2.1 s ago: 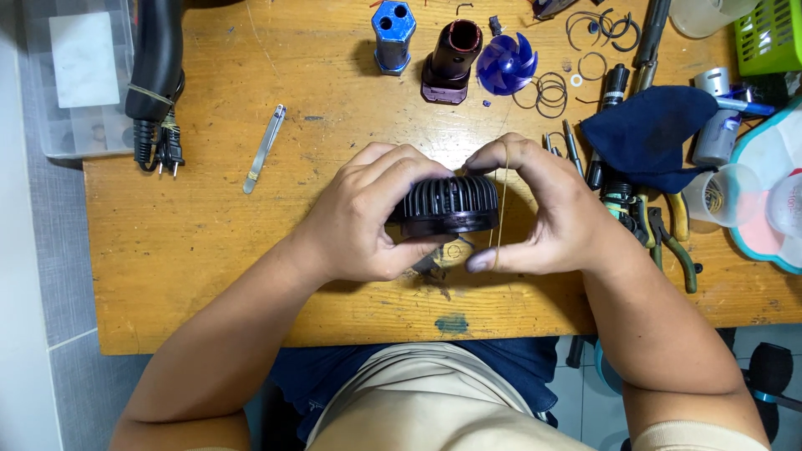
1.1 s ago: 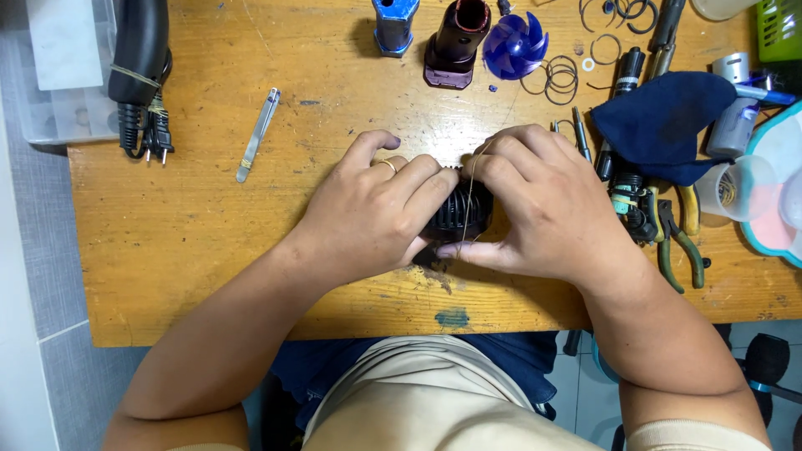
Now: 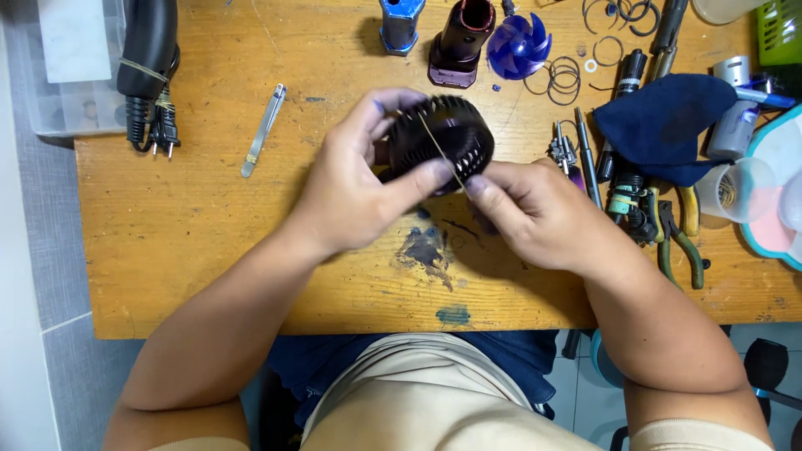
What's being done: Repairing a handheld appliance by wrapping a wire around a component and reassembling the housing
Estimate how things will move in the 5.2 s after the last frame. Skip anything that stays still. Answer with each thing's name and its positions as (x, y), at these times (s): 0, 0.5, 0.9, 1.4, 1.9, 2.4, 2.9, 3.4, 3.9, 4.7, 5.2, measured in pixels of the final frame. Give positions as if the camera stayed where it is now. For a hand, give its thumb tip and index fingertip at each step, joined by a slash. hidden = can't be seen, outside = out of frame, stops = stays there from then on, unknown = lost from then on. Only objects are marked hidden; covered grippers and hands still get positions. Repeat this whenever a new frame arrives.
black handheld fan: (437, 148) (428, 139) (444, 159) (452, 188) (448, 168) (434, 140) (416, 131) (419, 141) (417, 143) (432, 145) (431, 146)
yellow rubber band: (442, 152) (445, 150) (457, 173) (468, 188) (451, 185) (445, 153) (431, 127) (427, 134) (428, 139) (435, 143) (435, 141)
left hand: (446, 171)/(424, 105) (437, 152)/(412, 93) (429, 193)/(434, 127) (462, 206)/(445, 157) (450, 208)/(431, 146) (446, 161)/(410, 118) (416, 129)/(413, 102) (424, 136)/(429, 116) (419, 139)/(429, 116) (429, 155)/(418, 117) (433, 149)/(420, 118)
right hand: (473, 188)/(494, 215) (477, 207)/(490, 216) (470, 223)/(449, 183) (460, 251)/(445, 162) (469, 254)/(451, 193) (491, 191)/(482, 178) (502, 182)/(501, 162) (487, 173)/(476, 166) (485, 186)/(476, 181) (491, 165)/(488, 166) (496, 164)/(490, 167)

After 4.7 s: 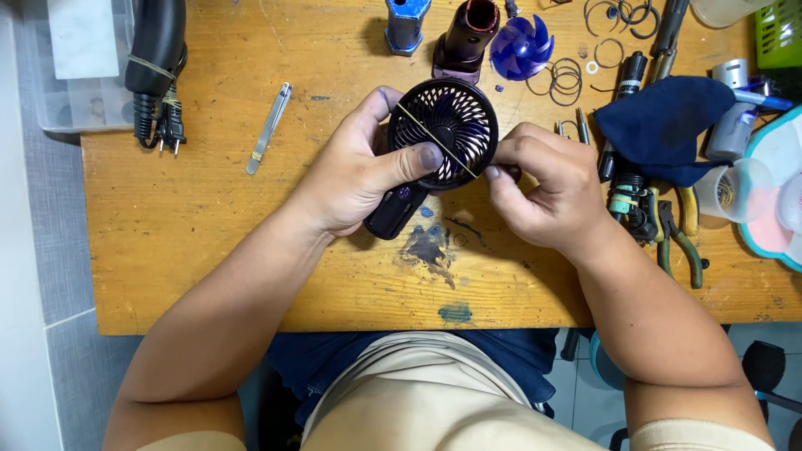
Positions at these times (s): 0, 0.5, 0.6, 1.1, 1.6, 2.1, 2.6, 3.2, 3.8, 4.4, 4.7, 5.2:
black handheld fan: (436, 143) (435, 144) (435, 143) (442, 150) (437, 145) (446, 163) (432, 208) (429, 187) (423, 194) (419, 183) (418, 205) (424, 210)
yellow rubber band: (439, 142) (439, 139) (440, 138) (447, 147) (442, 143) (446, 164) (433, 266) (422, 246) (418, 245) (408, 217) (402, 232) (410, 239)
left hand: (434, 152)/(422, 115) (437, 146)/(424, 116) (434, 147)/(422, 115) (435, 164)/(426, 122) (435, 146)/(421, 119) (437, 171)/(434, 134) (408, 208)/(439, 169) (417, 183)/(452, 159) (409, 193)/(442, 149) (404, 173)/(438, 150) (395, 202)/(424, 179) (402, 222)/(428, 165)
right hand: (494, 163)/(490, 164) (498, 162)/(493, 165) (500, 160)/(497, 165) (496, 158)/(495, 163) (491, 166)/(488, 173) (484, 172)/(488, 175) (501, 267)/(525, 257) (507, 276)/(510, 272) (504, 198)/(527, 213) (491, 180)/(515, 203) (586, 184)/(564, 189) (686, 170)/(477, 140)

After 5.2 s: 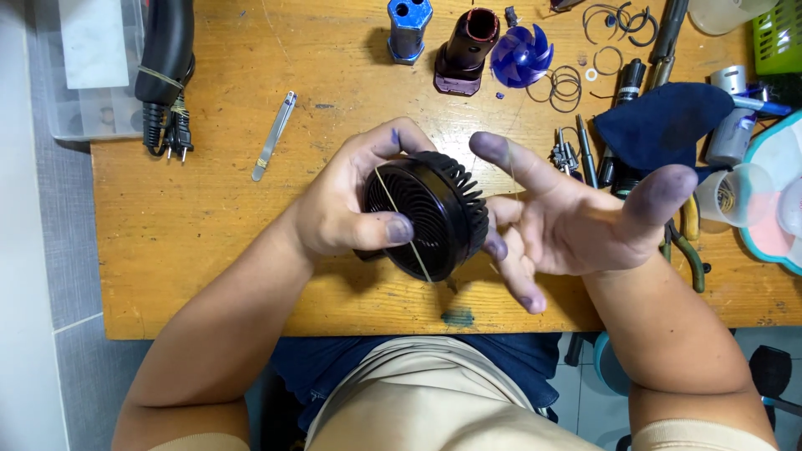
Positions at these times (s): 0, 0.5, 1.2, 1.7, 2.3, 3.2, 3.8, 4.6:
black handheld fan: (426, 215) (442, 199) (472, 202) (470, 203) (443, 232) (450, 233) (457, 174) (451, 128)
yellow rubber band: (412, 244) (453, 237) (484, 209) (472, 202) (445, 245) (448, 255) (457, 197) (460, 150)
left hand: (404, 227)/(429, 172) (437, 230)/(431, 157) (460, 217)/(471, 225) (440, 196)/(445, 147) (428, 278)/(458, 179) (434, 272)/(471, 195) (443, 217)/(451, 128) (440, 161)/(420, 83)
right hand: (683, 176)/(478, 146) (661, 157)/(478, 123) (474, 287)/(505, 143) (465, 251)/(479, 164) (452, 290)/(424, 244) (487, 310)/(456, 230) (501, 329)/(472, 223) (498, 199)/(492, 183)

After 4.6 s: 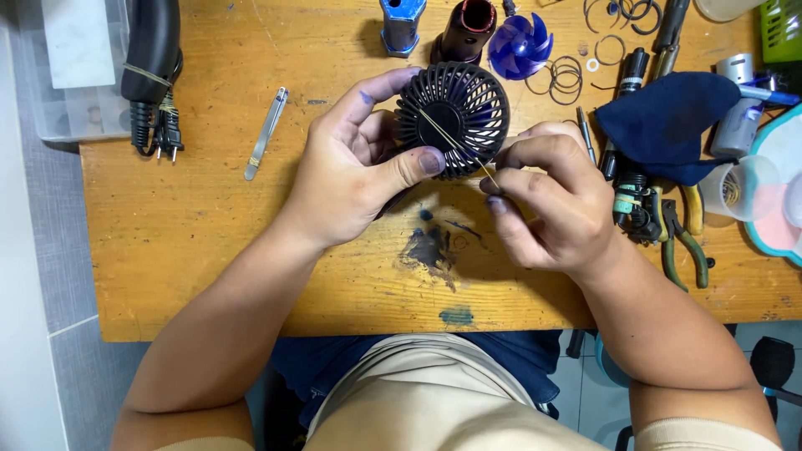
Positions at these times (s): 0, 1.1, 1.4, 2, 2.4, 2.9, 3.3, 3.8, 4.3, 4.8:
black handheld fan: (449, 125) (449, 124) (452, 127) (456, 136) (486, 198) (483, 201) (479, 200) (478, 193) (466, 164) (435, 145)
yellow rubber band: (459, 148) (450, 134) (452, 137) (467, 142) (496, 218) (495, 205) (496, 201) (489, 191) (460, 151) (444, 136)
left hand: (438, 160)/(417, 79) (435, 153)/(418, 82) (437, 157)/(421, 87) (429, 138)/(440, 108) (475, 235)/(495, 174) (479, 241)/(470, 183) (482, 238)/(470, 184) (483, 216)/(471, 190) (454, 160)/(473, 153) (398, 120)/(454, 114)
right hand: (498, 198)/(492, 182) (504, 171)/(494, 167) (510, 161)/(503, 159) (503, 159)/(505, 160) (540, 255)/(497, 147) (520, 181)/(488, 169) (521, 141)/(486, 168) (529, 129)/(481, 139) (504, 141)/(506, 100) (466, 176)/(495, 118)

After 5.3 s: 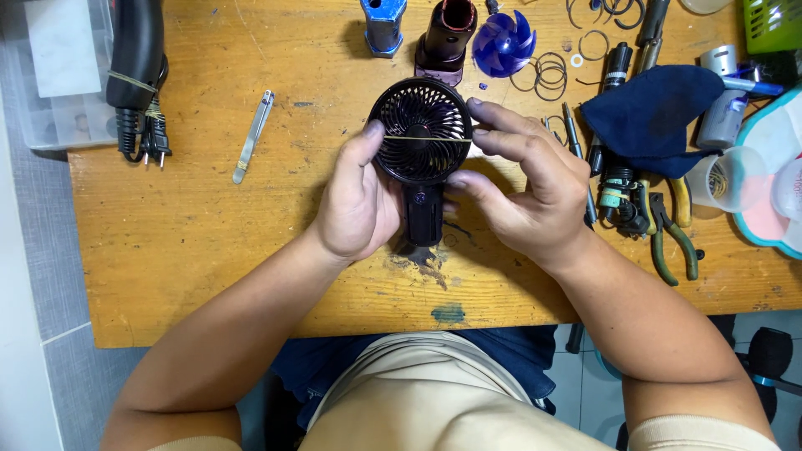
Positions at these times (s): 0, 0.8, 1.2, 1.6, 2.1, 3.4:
black handheld fan: (421, 145) (430, 154) (428, 164) (424, 176) (417, 160) (417, 186)
yellow rubber band: (426, 139) (434, 147) (438, 168) (431, 187) (429, 160) (460, 164)
black rubber band: (550, 73) (550, 73) (550, 73) (564, 79) (499, 162) (441, 157)
left hand: (378, 125)/(437, 115) (425, 153)/(429, 127) (433, 163)/(436, 132) (409, 169)/(446, 144) (407, 144)/(443, 146) (427, 155)/(438, 142)
right hand: (450, 175)/(478, 137) (559, 80)/(564, 70) (565, 79)/(579, 83) (572, 76)/(574, 83) (510, 146)/(523, 136) (434, 219)/(435, 187)

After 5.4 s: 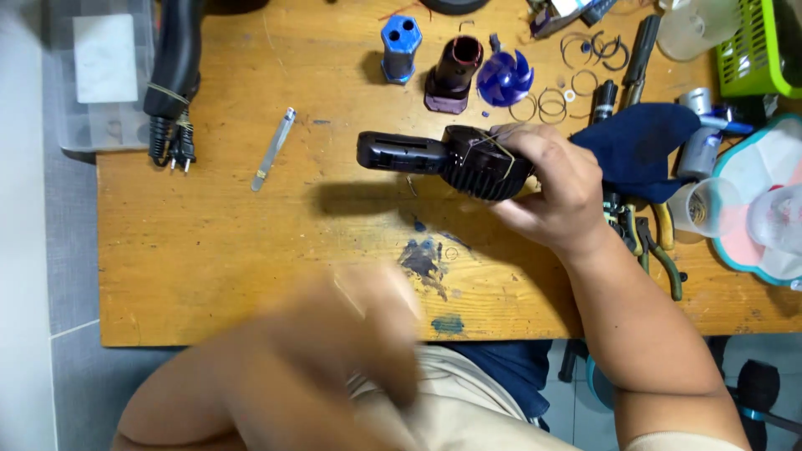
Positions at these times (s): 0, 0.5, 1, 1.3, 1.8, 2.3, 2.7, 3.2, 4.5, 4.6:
black handheld fan: (466, 160) (462, 170) (460, 165) (454, 166) (463, 164) (439, 219) (437, 213) (452, 228) (451, 212) (436, 177)
yellow rubber band: (503, 157) (496, 165) (496, 162) (487, 165) (494, 160) (455, 216) (441, 210) (445, 233) (443, 221) (429, 185)
black rubber band: (476, 147) (473, 153) (471, 150) (463, 151) (475, 150) (459, 208) (458, 197) (487, 214) (457, 195) (431, 160)
right hand: (464, 197)/(506, 141) (469, 195)/(494, 152) (458, 205)/(494, 147) (467, 191)/(489, 147) (476, 191)/(499, 147) (484, 217)/(463, 216) (469, 200)/(460, 195) (509, 203)/(498, 194) (468, 209)/(469, 193) (477, 188)/(474, 131)

